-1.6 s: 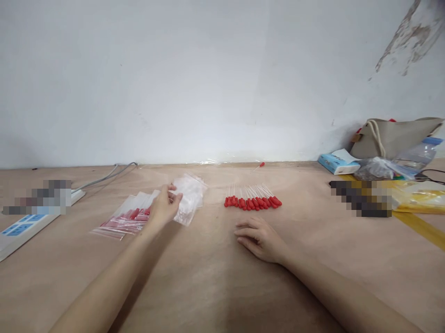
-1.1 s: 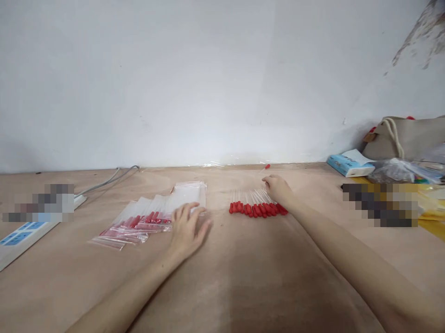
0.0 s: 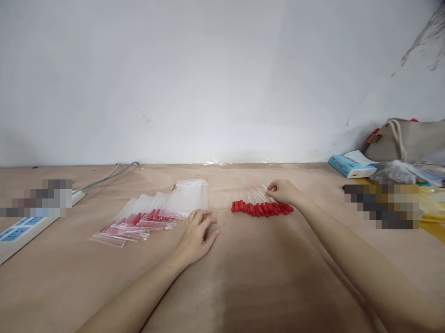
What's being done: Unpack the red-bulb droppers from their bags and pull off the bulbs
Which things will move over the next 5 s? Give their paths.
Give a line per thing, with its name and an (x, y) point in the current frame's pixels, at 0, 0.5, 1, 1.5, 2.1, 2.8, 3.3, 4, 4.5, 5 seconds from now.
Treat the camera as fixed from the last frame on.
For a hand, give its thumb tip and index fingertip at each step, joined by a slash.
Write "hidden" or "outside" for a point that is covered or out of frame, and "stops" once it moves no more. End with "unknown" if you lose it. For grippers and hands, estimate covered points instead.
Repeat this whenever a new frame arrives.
clear zip dropper bag: (160, 212) (160, 212) (159, 213) (150, 206) (246, 266) (252, 251) (261, 269) (256, 273) (260, 274) (247, 243)
left hand: (216, 230)/(219, 224) (209, 222)/(210, 218) (161, 208)/(153, 207) (135, 193)/(135, 195) (246, 236)/(243, 235) (238, 248)/(234, 240) (241, 258)/(237, 253) (240, 254)/(233, 255) (234, 244)/(231, 240) (225, 241)/(230, 243)
right hand: (268, 193)/(269, 193) (267, 221)/(265, 224) (259, 238)/(255, 239) (260, 239)/(257, 241) (251, 273)/(244, 233) (251, 249)/(246, 236) (237, 247)/(231, 251) (240, 252)/(234, 255) (248, 249)/(244, 254) (262, 259)/(260, 252)

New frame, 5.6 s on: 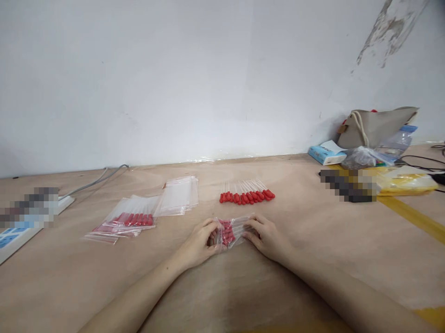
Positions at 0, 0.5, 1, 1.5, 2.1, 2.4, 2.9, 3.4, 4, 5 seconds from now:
small bunch of red-bulb droppers: (230, 238) (230, 233) (225, 228) (208, 218) (212, 191) (214, 197) (217, 198) (217, 198) (217, 198) hidden
small bunch of red-bulb droppers: (231, 225) (233, 224) (231, 223) (232, 223) (232, 224) (233, 225) (232, 225) (232, 227) (233, 231) (227, 185)
left hand: (226, 245)/(229, 233) (223, 240)/(230, 231) (219, 231)/(225, 228) (203, 219)/(205, 218) (210, 195)/(214, 193) (219, 203)/(219, 192) (211, 215)/(210, 215) (225, 237)/(227, 220) (231, 238)/(234, 228) (227, 191)/(232, 188)

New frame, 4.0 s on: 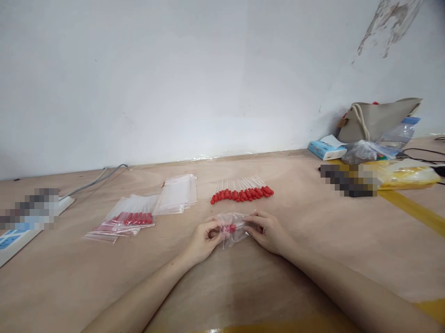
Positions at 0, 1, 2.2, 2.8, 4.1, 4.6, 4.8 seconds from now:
clear zip dropper bag: (234, 228) (233, 228) (233, 230) (237, 227) (177, 192) (174, 194) (174, 194)
small bunch of red-bulb droppers: (232, 228) (226, 182) (231, 189) (221, 192) stops
left hand: (229, 235)/(232, 225) (225, 188)/(230, 185) (238, 190)/(235, 187) (230, 236)/(238, 217) (166, 187)/(154, 178) (135, 209)/(124, 213) (118, 206)/(114, 211)

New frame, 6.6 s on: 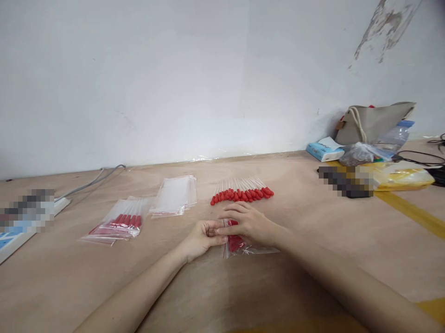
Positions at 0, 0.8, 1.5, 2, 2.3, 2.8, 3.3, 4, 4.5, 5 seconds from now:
clear zip dropper bag: (245, 240) (246, 244) (241, 231) (244, 231) (244, 230) (242, 231) stops
small bunch of red-bulb droppers: hidden hidden (237, 235) (236, 236) (232, 234) (229, 234) (215, 227) (205, 194) (207, 198) (210, 197)
left hand: (231, 241)/(231, 233) (227, 229)/(221, 226) (223, 238)/(229, 236) (227, 242)/(230, 237) (226, 238)/(232, 235) (221, 233)/(226, 233) (209, 228)/(212, 226) (208, 200)/(208, 194) (210, 207)/(206, 197) (227, 239)/(232, 221)
right hand: (231, 232)/(219, 234) (232, 227)/(228, 235) (254, 237)/(256, 234) (253, 235)/(254, 231) (254, 237)/(254, 230) (253, 237)/(252, 230) (254, 238)/(253, 230) (254, 238)/(253, 230) (254, 238)/(253, 230) (255, 238)/(250, 218)

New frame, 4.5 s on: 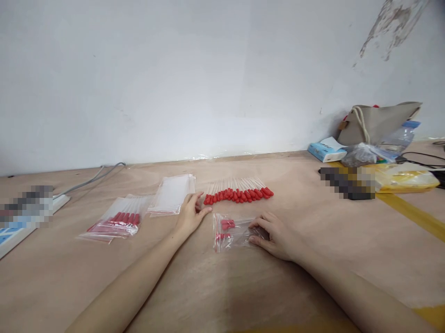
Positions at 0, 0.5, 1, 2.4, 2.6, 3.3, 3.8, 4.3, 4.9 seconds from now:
clear zip dropper bag: (235, 232) (237, 232) (238, 232) (234, 231) (234, 231) (234, 231) (233, 236) (233, 238) (172, 186)
small bunch of red-bulb droppers: (230, 228) (230, 228) (226, 230) (214, 191) stops
left hand: (209, 207)/(205, 197) (225, 240)/(230, 222) (226, 234)/(229, 231) (211, 191)/(215, 191) (217, 195)/(218, 193) (223, 201)/(222, 191) (219, 225)/(228, 213) (224, 246)/(231, 230) (160, 191)/(154, 183)
right hand: (253, 238)/(252, 231) (253, 238)/(249, 219) (253, 241)/(247, 223) (253, 241)/(247, 223) (253, 241)/(247, 223) (253, 241)/(247, 223) (251, 235)/(243, 222) (249, 250)/(237, 226) (252, 238)/(245, 221)

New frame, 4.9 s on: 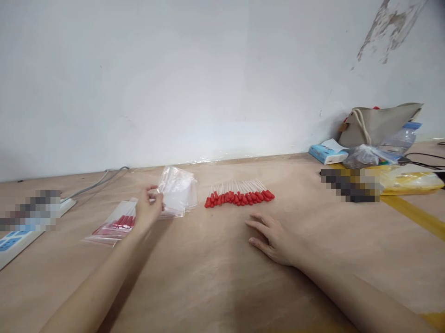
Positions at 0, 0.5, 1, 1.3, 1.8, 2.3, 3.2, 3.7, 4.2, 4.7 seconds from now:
clear zip dropper bag: (124, 220) (124, 220) (131, 219) (122, 203) (234, 251) (237, 241) (246, 251) (240, 253) (235, 239) (235, 237)
left hand: (163, 194)/(158, 186) (130, 209)/(113, 215) (132, 216)/(116, 223) (107, 201)/(100, 205) (242, 230)/(232, 228) (227, 241)/(224, 237) (228, 244)/(228, 240) (224, 241)/(225, 238) (217, 234)/(220, 233) (222, 247)/(230, 229)
right hand: (254, 241)/(247, 224) (253, 241)/(247, 226) (254, 241)/(248, 227) (254, 241)/(248, 227) (251, 261)/(242, 224) (249, 254)/(242, 225) (226, 236)/(224, 241) (225, 236)/(226, 241) (244, 250)/(237, 231) (248, 243)/(240, 231)

